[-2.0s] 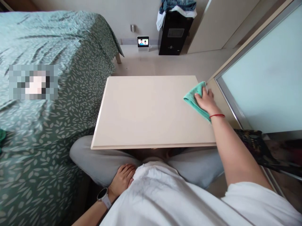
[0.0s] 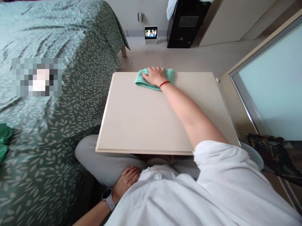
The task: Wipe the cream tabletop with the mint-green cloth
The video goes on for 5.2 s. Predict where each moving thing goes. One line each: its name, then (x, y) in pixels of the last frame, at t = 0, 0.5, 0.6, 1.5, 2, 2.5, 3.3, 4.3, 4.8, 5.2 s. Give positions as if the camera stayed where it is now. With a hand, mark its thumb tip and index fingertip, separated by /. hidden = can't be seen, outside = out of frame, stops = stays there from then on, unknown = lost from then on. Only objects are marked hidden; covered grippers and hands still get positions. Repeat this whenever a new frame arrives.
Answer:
mint-green cloth: (155, 79) (121, 89) (127, 88) (205, 96) (128, 87) (162, 90) (161, 97) (197, 95) (186, 105) (115, 116)
right hand: (143, 73)/(146, 72) (110, 97)/(106, 89) (118, 95)/(113, 86) (193, 89)/(201, 82) (113, 91)/(116, 79) (149, 94)/(149, 82) (147, 98)/(151, 86) (184, 95)/(184, 85) (171, 101)/(178, 92) (100, 124)/(99, 110)

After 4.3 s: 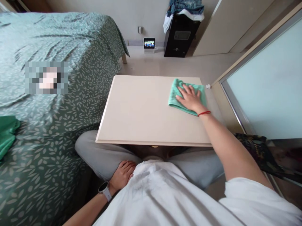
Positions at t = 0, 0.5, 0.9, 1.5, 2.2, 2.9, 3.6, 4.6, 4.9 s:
mint-green cloth: (187, 97) (177, 105) (115, 113) (184, 104) (139, 113) (168, 111) (165, 118) (192, 120) (209, 131)
right hand: (176, 96)/(177, 88) (164, 101)/(171, 93) (101, 119)/(100, 107) (172, 104)/(172, 95) (125, 116)/(128, 103) (156, 114)/(154, 103) (151, 118)/(156, 106) (180, 120)/(181, 109) (201, 127)/(208, 117)

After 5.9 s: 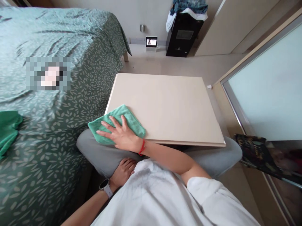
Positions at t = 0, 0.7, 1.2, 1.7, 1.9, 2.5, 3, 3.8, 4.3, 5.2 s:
mint-green cloth: (116, 126) (209, 135) (200, 93) (175, 81) (152, 81) (121, 84) (111, 130) (135, 82) (130, 126) (157, 83)
right hand: (114, 141)/(98, 131) (204, 145)/(199, 128) (192, 92)/(195, 83) (165, 75)/(168, 76) (141, 76)/(146, 75) (107, 91)/(108, 89) (103, 146)/(96, 143) (124, 80)/(127, 72) (124, 137)/(112, 128) (146, 84)/(147, 75)

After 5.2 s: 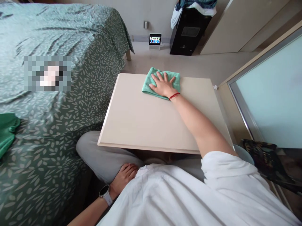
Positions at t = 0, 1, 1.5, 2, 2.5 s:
mint-green cloth: (161, 83) (176, 85) (179, 100) (191, 131) (196, 85)
right hand: (149, 85)/(151, 75) (166, 87)/(163, 78) (168, 101)/(167, 91) (174, 129)/(173, 118) (185, 78)/(188, 73)

